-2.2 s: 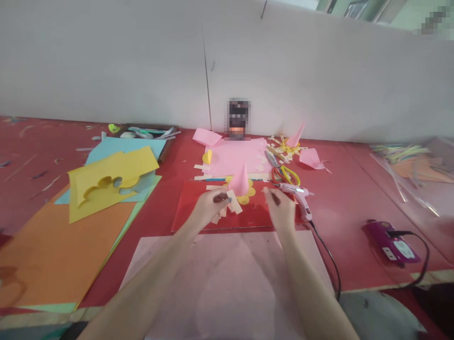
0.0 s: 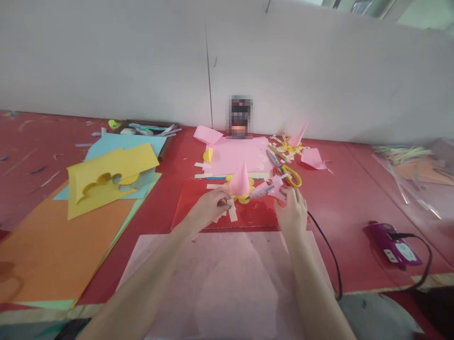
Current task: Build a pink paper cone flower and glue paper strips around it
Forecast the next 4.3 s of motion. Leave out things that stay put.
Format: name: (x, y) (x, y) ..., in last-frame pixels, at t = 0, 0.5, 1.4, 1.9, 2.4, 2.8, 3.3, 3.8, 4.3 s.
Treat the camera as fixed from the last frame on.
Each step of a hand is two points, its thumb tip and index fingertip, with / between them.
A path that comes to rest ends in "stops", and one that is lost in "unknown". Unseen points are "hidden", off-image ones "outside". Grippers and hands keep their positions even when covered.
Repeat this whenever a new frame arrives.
pink glue gun: (274, 187) (279, 186) (305, 195) stops
cream paper strip: (233, 211) (233, 211) (240, 206) (239, 203) (247, 204) stops
left hand: (229, 205)/(230, 207) (231, 205)/(230, 207) (237, 202)/(234, 204) (240, 204)/(238, 197) (234, 202)/(238, 193) (232, 203)/(240, 197) (236, 204)/(246, 200) stops
right hand: (280, 200)/(278, 192) (280, 197)/(286, 190) (266, 196)/(263, 203) (248, 210)/(246, 214) (251, 206)/(254, 216) (253, 207)/(255, 216) (252, 208)/(255, 217) (252, 208)/(254, 217) (253, 207)/(259, 217)

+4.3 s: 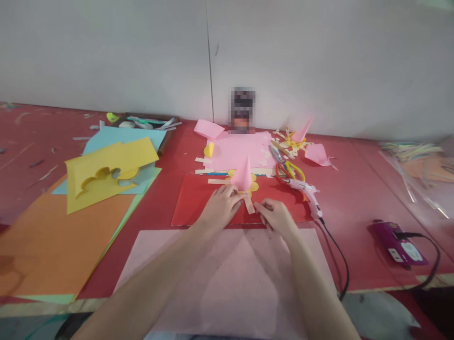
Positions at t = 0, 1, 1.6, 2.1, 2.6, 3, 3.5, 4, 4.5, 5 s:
pink paper cone with yellow flower base: (244, 177) (244, 177) (244, 177) (244, 177) (244, 177) (245, 179) (240, 164) (244, 178) stops
cream paper strip: (249, 204) (250, 207) (250, 207) (249, 207) (249, 204) (249, 204) (226, 190) (230, 197) stops
left hand: (240, 201)/(247, 197) (244, 206)/(242, 196) (244, 206)/(245, 197) (244, 206)/(246, 196) (241, 192)/(241, 187) (248, 159)/(247, 156) (241, 139)/(242, 136) (252, 155)/(255, 154) (229, 184)/(228, 186) (225, 207)/(224, 210)
right hand: (255, 204)/(261, 214) (254, 196)/(247, 200) (254, 197)/(250, 203) (255, 196)/(249, 201) (269, 192)/(260, 192) (291, 188)/(281, 185) (289, 188)/(278, 185) (285, 188)/(275, 186) (276, 189)/(266, 188) (272, 191)/(262, 191)

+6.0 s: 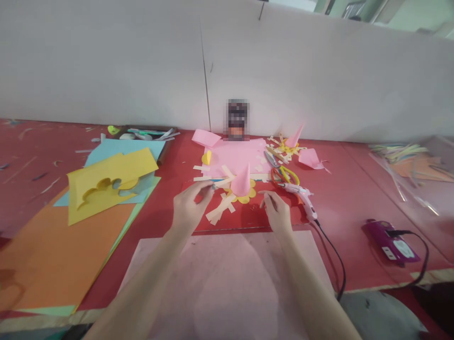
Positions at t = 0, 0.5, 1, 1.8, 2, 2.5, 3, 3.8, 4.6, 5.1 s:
pink glue gun: (304, 196) (304, 196) (302, 195) (273, 189) (270, 189) (270, 189) (268, 187) (303, 194) (307, 197) (307, 197)
left hand: (212, 189)/(214, 186) (247, 219)/(243, 216) (223, 201)/(227, 196) (237, 211)/(244, 203) (237, 210)/(244, 203) (236, 210)/(243, 206) (235, 210)/(244, 204) (225, 204)/(235, 197) (250, 224)/(249, 222) (252, 227)/(248, 223)
right hand: (267, 195)/(260, 194) (287, 191)/(279, 189) (296, 198)/(306, 200) (273, 199)/(280, 192) (272, 199)/(277, 192) (274, 198)/(277, 191) (277, 197)/(276, 190) (300, 194)/(306, 190) (257, 202)/(256, 202) (260, 200)/(260, 199)

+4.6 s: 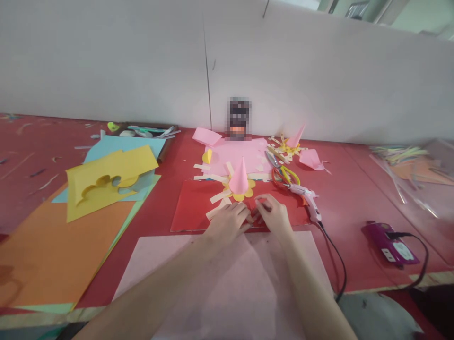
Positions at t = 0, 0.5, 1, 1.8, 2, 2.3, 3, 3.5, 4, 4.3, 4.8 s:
cream paper strip: (248, 215) (247, 214) (243, 207) (242, 207) (243, 207) (244, 210) (246, 206) (251, 204) (243, 202) stops
left hand: (250, 224)/(249, 222) (252, 227)/(248, 222) (251, 222)/(248, 224) (249, 223)/(248, 224) (248, 222)/(248, 225) (245, 222)/(246, 226) (245, 218)/(244, 221) (246, 214)/(244, 218) (240, 212)/(242, 213) (239, 213)/(241, 214) (239, 215)/(240, 216)
right hand: (257, 202)/(256, 202) (260, 199)/(260, 199) (260, 200)/(260, 199) (256, 203)/(253, 202) (259, 200)/(257, 200) (259, 201)/(257, 202) (257, 202)/(255, 201) (253, 203)/(255, 190) (246, 203)/(250, 196) (244, 204)/(247, 200) (245, 205)/(244, 204)

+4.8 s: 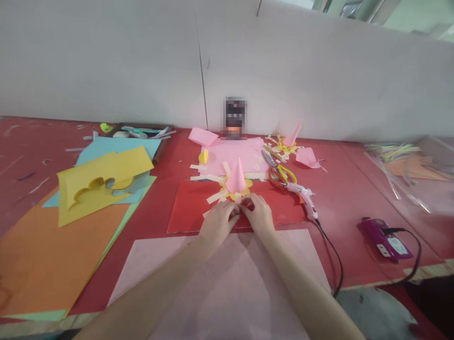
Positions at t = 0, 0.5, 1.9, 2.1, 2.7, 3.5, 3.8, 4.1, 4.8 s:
cream paper strip: (238, 203) (236, 203) (236, 204) (236, 204) (235, 204) (235, 205) (232, 205) (228, 205) (221, 206)
left hand: (236, 215)/(238, 216) (236, 212)/(238, 213) (237, 211)/(236, 201) (237, 213)/(236, 199) (236, 209)/(237, 196) (234, 207)/(236, 200) (231, 210)/(237, 203) (232, 207)/(236, 206) (226, 203)/(233, 195)
right hand: (242, 205)/(241, 204) (242, 204)/(242, 203) (246, 202)/(242, 201) (248, 201)/(243, 194) (251, 202)/(243, 195) (242, 209)/(236, 198) (242, 208)/(237, 199) (243, 206)/(235, 202) (261, 202)/(248, 192)

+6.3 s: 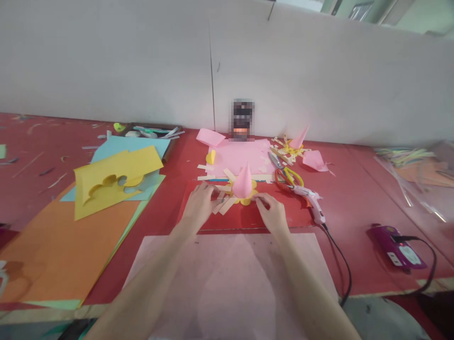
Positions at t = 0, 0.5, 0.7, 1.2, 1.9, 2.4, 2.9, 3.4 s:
cream paper strip: (219, 206) (219, 206) (219, 206) (220, 203) (237, 192) (245, 203) (251, 201) (245, 211)
left hand: (222, 198)/(219, 196) (218, 205)/(217, 199) (214, 204)/(215, 208) (214, 203)/(215, 205) (236, 199)/(234, 197) (244, 207)/(241, 203) (240, 207)/(239, 206) (229, 203)/(234, 195)
right hand: (258, 200)/(253, 199) (259, 199)/(253, 198) (259, 199)/(253, 198) (259, 199)/(253, 198) (244, 205)/(239, 207) (250, 200)/(247, 206) (255, 195)/(256, 203) (249, 203)/(250, 212)

